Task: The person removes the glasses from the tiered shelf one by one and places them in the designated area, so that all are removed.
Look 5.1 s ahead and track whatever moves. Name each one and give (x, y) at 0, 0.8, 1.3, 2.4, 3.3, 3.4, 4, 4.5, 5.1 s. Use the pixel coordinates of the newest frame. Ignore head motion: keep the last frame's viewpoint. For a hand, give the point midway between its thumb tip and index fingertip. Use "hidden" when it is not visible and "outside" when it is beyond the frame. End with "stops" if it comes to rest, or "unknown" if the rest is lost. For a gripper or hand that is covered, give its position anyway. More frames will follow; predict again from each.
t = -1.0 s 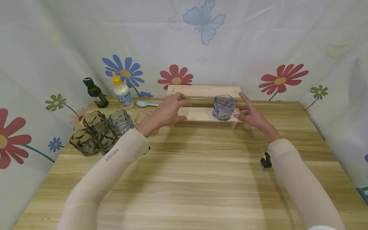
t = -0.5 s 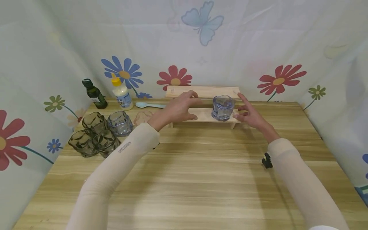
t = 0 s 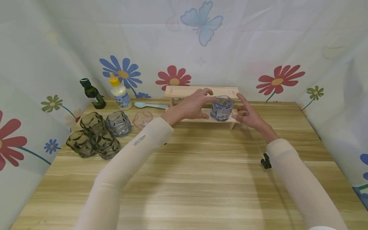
clear blue glass: (222, 108) (223, 109) (224, 109) (221, 111) (218, 113) (218, 113) (215, 116) (211, 118) (203, 121)
left hand: (210, 110) (223, 113) (223, 114) (225, 116) (222, 119) (222, 119) (220, 120) (216, 123) (209, 124)

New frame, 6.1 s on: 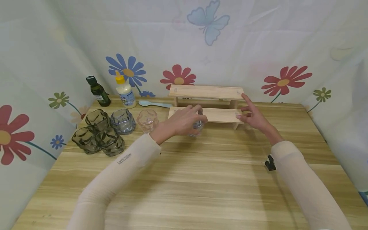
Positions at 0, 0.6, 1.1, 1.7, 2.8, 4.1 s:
clear blue glass: (194, 125) (185, 130) (178, 134) (170, 138) (153, 142) (141, 143)
left hand: (199, 129) (191, 133) (184, 138) (177, 143) (160, 146) (148, 143)

